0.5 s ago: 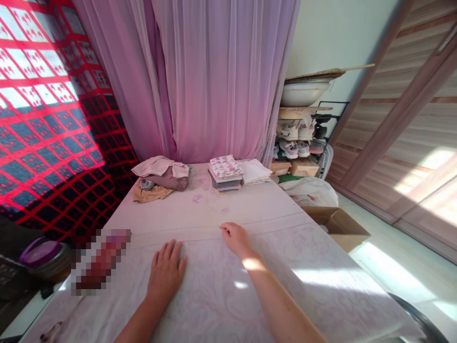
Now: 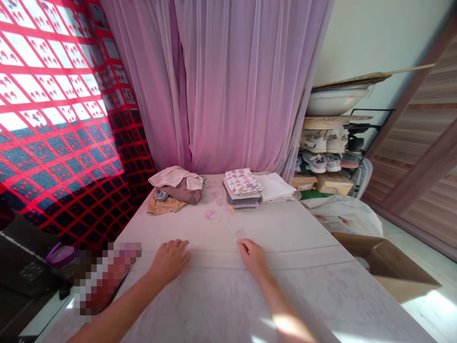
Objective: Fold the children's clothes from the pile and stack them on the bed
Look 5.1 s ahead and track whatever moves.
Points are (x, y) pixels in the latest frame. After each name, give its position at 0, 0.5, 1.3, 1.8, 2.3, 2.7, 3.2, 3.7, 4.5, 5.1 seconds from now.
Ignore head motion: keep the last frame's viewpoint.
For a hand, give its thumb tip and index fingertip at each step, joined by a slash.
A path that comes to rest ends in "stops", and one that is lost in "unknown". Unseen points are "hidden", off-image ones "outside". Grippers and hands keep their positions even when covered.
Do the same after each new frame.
pink striped children's pants: (174, 177) (174, 177) (182, 188) (179, 198) (205, 223) (208, 223) (209, 224) (209, 235) (210, 235) (207, 198)
left hand: (190, 252)/(189, 244) (192, 195)/(188, 191) (213, 256)/(212, 259) (191, 246)/(192, 255) (190, 246)/(191, 252) (184, 247)/(183, 237) (182, 234)/(182, 224) (218, 288)/(229, 289) (194, 262)/(193, 245) (214, 250)/(189, 225)
right hand: (241, 244)/(235, 244) (240, 245)/(235, 247) (242, 242)/(237, 243) (215, 255)/(214, 249) (287, 239)/(289, 233) (256, 250)/(253, 242) (243, 256)/(236, 251) (219, 247)/(216, 241) (215, 259)/(210, 256) (206, 169)/(203, 173)

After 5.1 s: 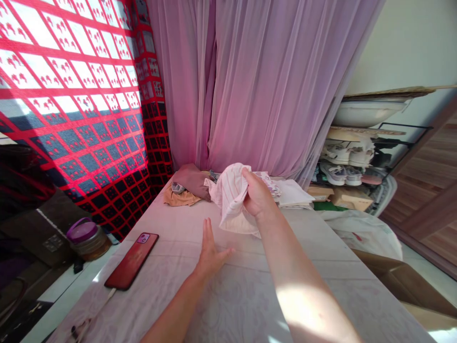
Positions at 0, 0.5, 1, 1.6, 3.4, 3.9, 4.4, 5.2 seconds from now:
pink striped children's pants: (231, 195) (241, 188) (234, 234) (236, 242) (246, 245) (244, 241) (244, 242) (235, 238)
left hand: (231, 247)/(207, 219) (209, 195)/(201, 180) (205, 238)/(211, 223) (187, 223)/(183, 220) (188, 205)/(183, 200) (181, 197)/(180, 188) (198, 242)/(202, 230) (208, 227)/(209, 225)
right hand: (239, 166)/(233, 170) (270, 154)/(263, 157) (280, 224)/(276, 222) (285, 231)/(282, 227) (295, 240)/(299, 241) (291, 229)/(291, 231) (280, 246)/(276, 241) (282, 257)/(278, 255)

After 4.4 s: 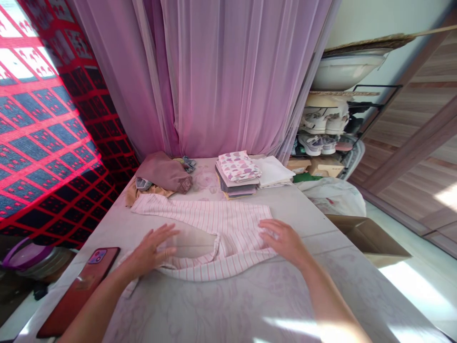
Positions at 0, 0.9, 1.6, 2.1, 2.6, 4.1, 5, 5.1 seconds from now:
pink striped children's pants: (224, 235) (214, 233) (212, 231) (213, 237) (218, 235) (241, 239) (237, 236) (237, 236)
left hand: (170, 247)/(175, 231) (179, 228)/(183, 224) (153, 221)/(160, 221) (141, 219)/(142, 218) unknown
right hand: (262, 233)/(257, 227) (264, 244)/(261, 242) (226, 260)/(219, 260) (267, 226)/(268, 225) (276, 219)/(278, 217) (271, 206)/(272, 206) (253, 227)/(249, 217) (256, 227)/(251, 219)

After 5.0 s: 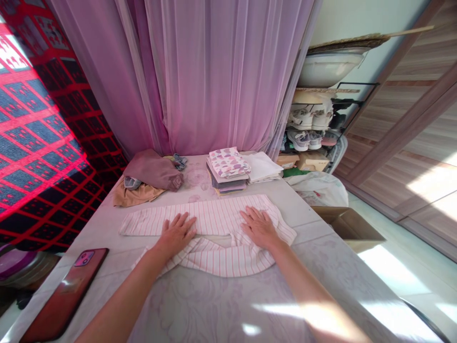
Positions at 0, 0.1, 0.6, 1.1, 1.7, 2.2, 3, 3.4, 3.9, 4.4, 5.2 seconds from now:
left hand: (194, 231)/(196, 220) (193, 231)/(194, 219) (240, 274)/(241, 253) (242, 252)/(240, 256) (231, 245)/(233, 233) (132, 220)/(127, 226) (134, 215)/(129, 208) (169, 219)/(163, 209) (169, 219)/(162, 208) (220, 228)/(221, 216) (274, 243)/(271, 233)
right hand: (243, 222)/(240, 213) (246, 222)/(242, 214) (284, 227)/(289, 227) (293, 222)/(289, 216) (249, 213)/(248, 204) stops

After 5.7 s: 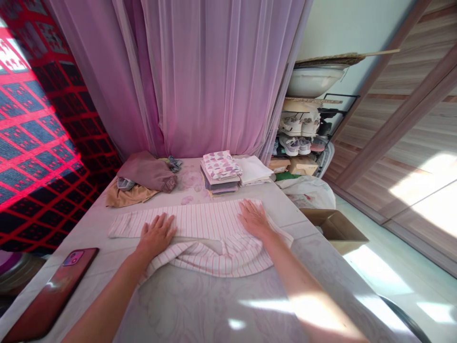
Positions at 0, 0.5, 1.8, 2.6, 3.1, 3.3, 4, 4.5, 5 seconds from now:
left hand: (175, 229)/(174, 218) (170, 241)/(172, 235) (161, 259)/(155, 273) (202, 237)/(196, 261) (235, 284)/(233, 260) (229, 276)/(232, 269) (235, 282)/(233, 284) (248, 282)/(247, 265) (249, 282)/(247, 263)
right hand: (240, 215)/(240, 204) (242, 234)/(237, 228) (271, 252)/(269, 235) (258, 259)/(257, 271) (261, 264)/(254, 265) (271, 267)/(259, 260) (290, 261)/(275, 259) (267, 245)/(260, 235) (262, 242)/(261, 228)

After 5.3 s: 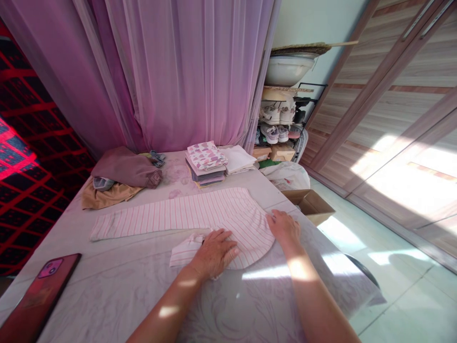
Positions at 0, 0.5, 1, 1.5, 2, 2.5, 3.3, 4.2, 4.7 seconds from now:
pink striped children's pants: (211, 220) (211, 217) (211, 218) (211, 218) (211, 223) (208, 228) (207, 229) (209, 226) (197, 227)
left hand: (237, 250)/(237, 247) (240, 240)/(235, 220) (241, 240)/(232, 216) (237, 236)/(230, 215) (187, 256)/(188, 237) (150, 249)/(148, 253) (185, 270)/(186, 251) (176, 268)/(178, 267) (137, 258)/(135, 261)
right hand: (267, 216)/(269, 213) (266, 215)/(270, 210) (247, 216)/(245, 205) (247, 223)/(247, 211) (244, 231)/(243, 218) (244, 231)/(240, 221) (247, 232)/(243, 224) (266, 240)/(255, 233) (260, 206)/(259, 209)

